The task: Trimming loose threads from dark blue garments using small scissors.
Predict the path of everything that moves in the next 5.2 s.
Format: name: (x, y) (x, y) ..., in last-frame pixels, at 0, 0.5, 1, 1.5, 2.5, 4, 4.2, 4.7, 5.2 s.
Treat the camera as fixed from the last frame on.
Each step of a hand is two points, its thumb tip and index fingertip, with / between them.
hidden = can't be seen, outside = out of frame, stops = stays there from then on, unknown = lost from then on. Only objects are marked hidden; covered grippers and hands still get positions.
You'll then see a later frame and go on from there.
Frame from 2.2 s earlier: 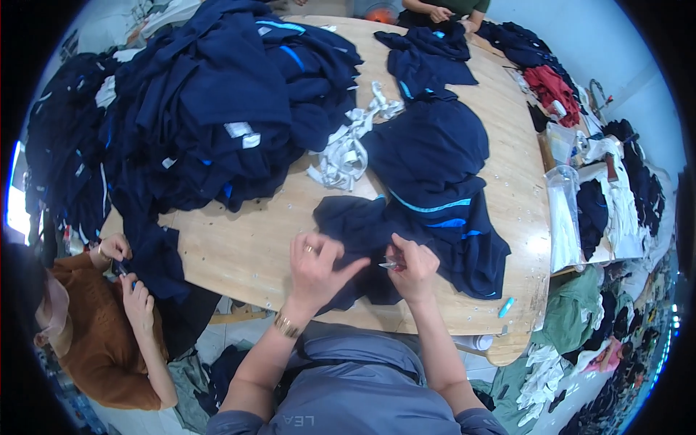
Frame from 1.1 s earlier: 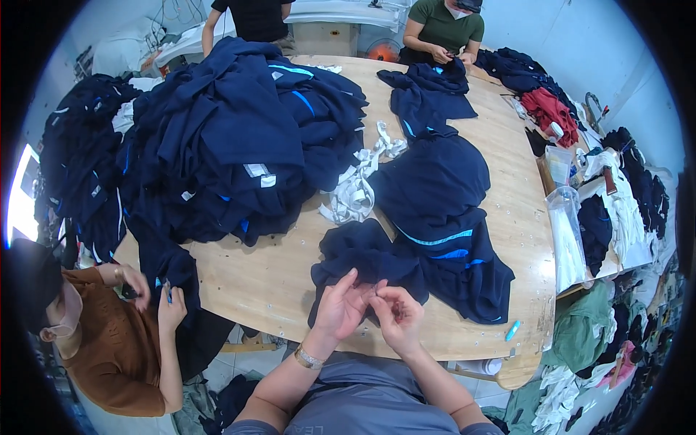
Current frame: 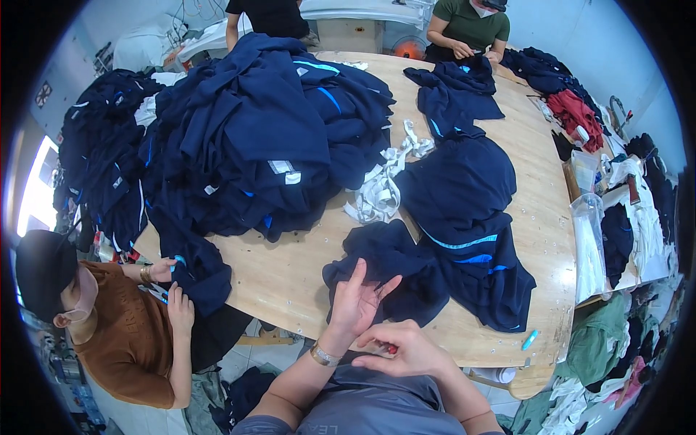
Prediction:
red-handled thread snips: (385, 347) (440, 277) (414, 297) (439, 286) (411, 299) (414, 286) (433, 277) (404, 329) (428, 290)
left hand: (360, 261)/(380, 260) (372, 267)/(396, 268) (362, 266)/(387, 267) (351, 264)/(375, 262) (361, 265)/(380, 267) (369, 277)/(390, 272) (371, 277)/(390, 270) (376, 279)/(387, 274) (370, 272)/(388, 275)
right hand: (364, 353)/(366, 341) (423, 271)/(427, 265) (397, 294)/(402, 290) (429, 287)/(423, 269) (399, 310)/(406, 291) (409, 296)/(424, 286) (418, 289)/(431, 286) (382, 334)/(389, 325) (412, 297)/(428, 292)

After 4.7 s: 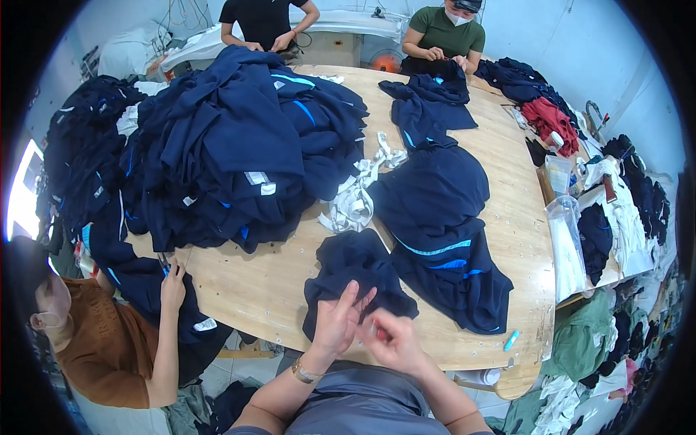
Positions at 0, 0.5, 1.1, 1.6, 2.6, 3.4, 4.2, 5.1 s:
red-handled thread snips: (380, 332) (402, 294) (390, 291) (423, 280) (391, 293) (382, 296) (389, 295) (387, 303)
left hand: (349, 285)/(360, 279) (343, 277)/(361, 279) (352, 283)/(369, 281) (349, 282)/(365, 279) (353, 278)/(366, 275) (348, 286)/(367, 282) (343, 279)/(365, 279) (353, 285)/(372, 291)
right hand: (358, 337)/(364, 328) (386, 301)/(402, 295) (384, 301)/(402, 291) (404, 287)/(415, 288) (382, 303)/(401, 298) (367, 300)/(377, 297) (378, 306)/(400, 299) (369, 308)/(378, 308)

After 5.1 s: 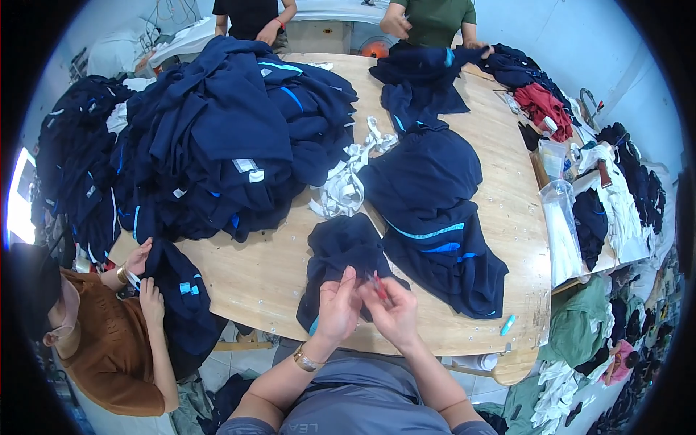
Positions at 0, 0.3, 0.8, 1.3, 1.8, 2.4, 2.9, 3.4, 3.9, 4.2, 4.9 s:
red-handled thread snips: (380, 288) (390, 294) (386, 283) (386, 282) (384, 282) (383, 282) (366, 284) (365, 283) (413, 273) (368, 295) (385, 286)
left hand: (345, 270)/(364, 276) (339, 263)/(360, 263) (341, 267)/(361, 269) (347, 270)/(364, 279) (350, 272)/(365, 282) (347, 270)/(359, 287) (342, 275)/(358, 280) (335, 273)/(355, 280) (334, 262)/(356, 270) (344, 270)/(351, 289) (343, 268)/(360, 274)
right hand: (361, 293)/(370, 293) (374, 309)/(390, 303) (376, 292)/(399, 290) (376, 292)/(399, 290) unknown

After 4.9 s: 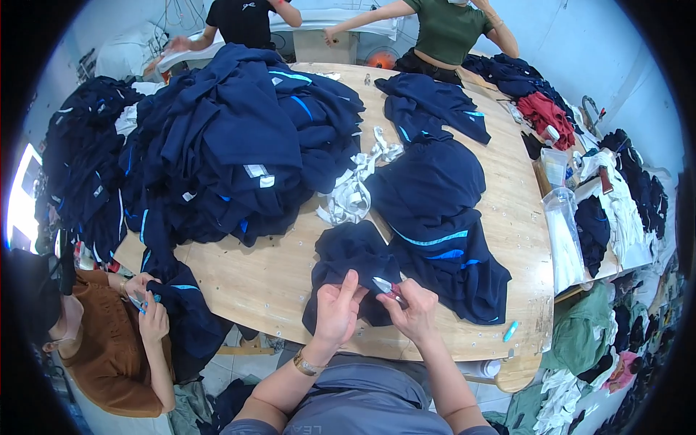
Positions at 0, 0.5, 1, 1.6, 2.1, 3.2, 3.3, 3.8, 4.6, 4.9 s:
red-handled thread snips: (391, 290) (406, 286) (391, 289) (395, 289) (395, 289) (397, 282) (393, 284) (420, 262) (382, 331) (417, 313)
left hand: (350, 271)/(367, 278) (355, 271)/(370, 286) (362, 279)/(376, 286) (348, 271)/(368, 274) (349, 273)/(368, 276) (354, 275)/(370, 276) (354, 275)/(370, 277) (358, 277)/(373, 282) (353, 266)/(363, 266) (351, 265)/(362, 272)
right hand: (379, 295)/(397, 295) (393, 286)/(395, 285) (384, 290)/(390, 281) (386, 296)/(401, 293) (383, 300)/(405, 294) (384, 294)/(405, 290) (382, 295)/(404, 291) (400, 266)/(406, 258) (376, 324)/(372, 317) (392, 318)/(399, 307)

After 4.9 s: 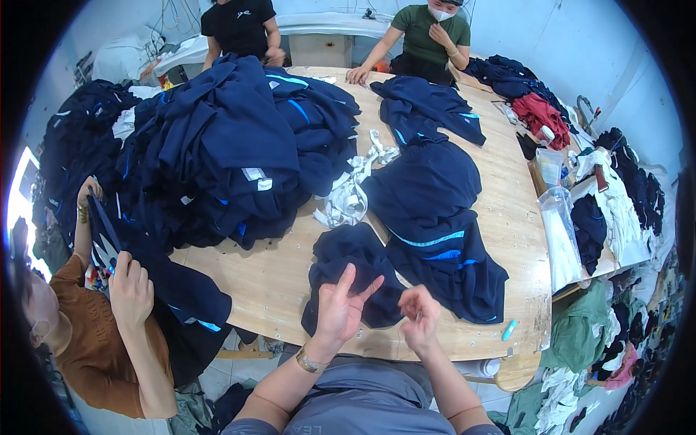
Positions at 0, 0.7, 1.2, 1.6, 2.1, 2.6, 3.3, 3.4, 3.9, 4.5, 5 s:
red-handled thread snips: (416, 313) (395, 276) (434, 273) (398, 284) (390, 285) (399, 291) (389, 288) (389, 285) (387, 280) (378, 293) (383, 298)
left hand: (351, 266)/(361, 272) (362, 276)/(370, 269) (351, 270)/(359, 270) (351, 269)/(360, 268) (356, 273)/(363, 270) (353, 269)/(366, 270) (355, 274)/(362, 270) (354, 275)/(362, 270) (351, 275)/(365, 268) (346, 271)/(364, 292) (340, 267)/(359, 292)
right hand: (392, 318)/(398, 307) (379, 276)/(386, 278) (437, 275)/(417, 289) (386, 291)/(401, 290) (381, 294)/(400, 292) (386, 294)/(399, 295) (378, 296)/(397, 294) (377, 294)/(397, 294) (377, 288)/(396, 287) (386, 285)/(383, 271) (392, 286)/(392, 278)

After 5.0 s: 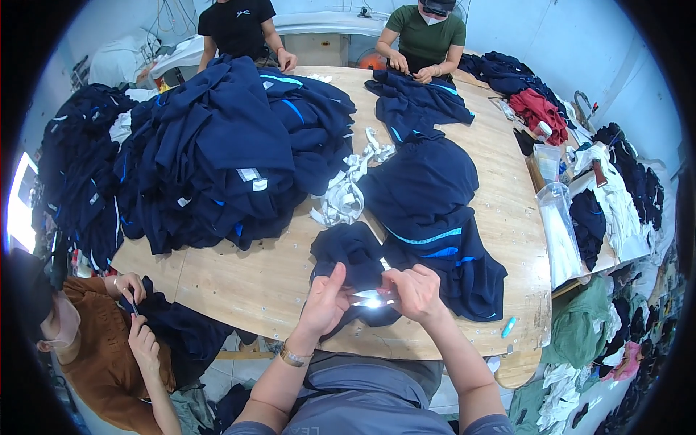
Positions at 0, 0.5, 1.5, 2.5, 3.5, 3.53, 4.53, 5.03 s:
red-handled thread snips: (378, 297) (405, 296) (378, 283) (377, 286) (385, 283) (386, 283) (428, 260) (381, 309)
left hand: (334, 267)/(354, 292) (331, 263)/(363, 266) (345, 272)/(361, 275) (336, 269)/(356, 270) (344, 273)/(356, 270) (345, 273)/(356, 269) (341, 275)/(359, 275) (353, 281)/(359, 279)
right hand: (387, 285)/(387, 276) (386, 279)/(394, 267) (381, 273)/(381, 265) (378, 276)/(378, 262) (372, 290)/(388, 289) (371, 290)/(388, 289) (411, 258)/(406, 265) (366, 303)/(365, 294)

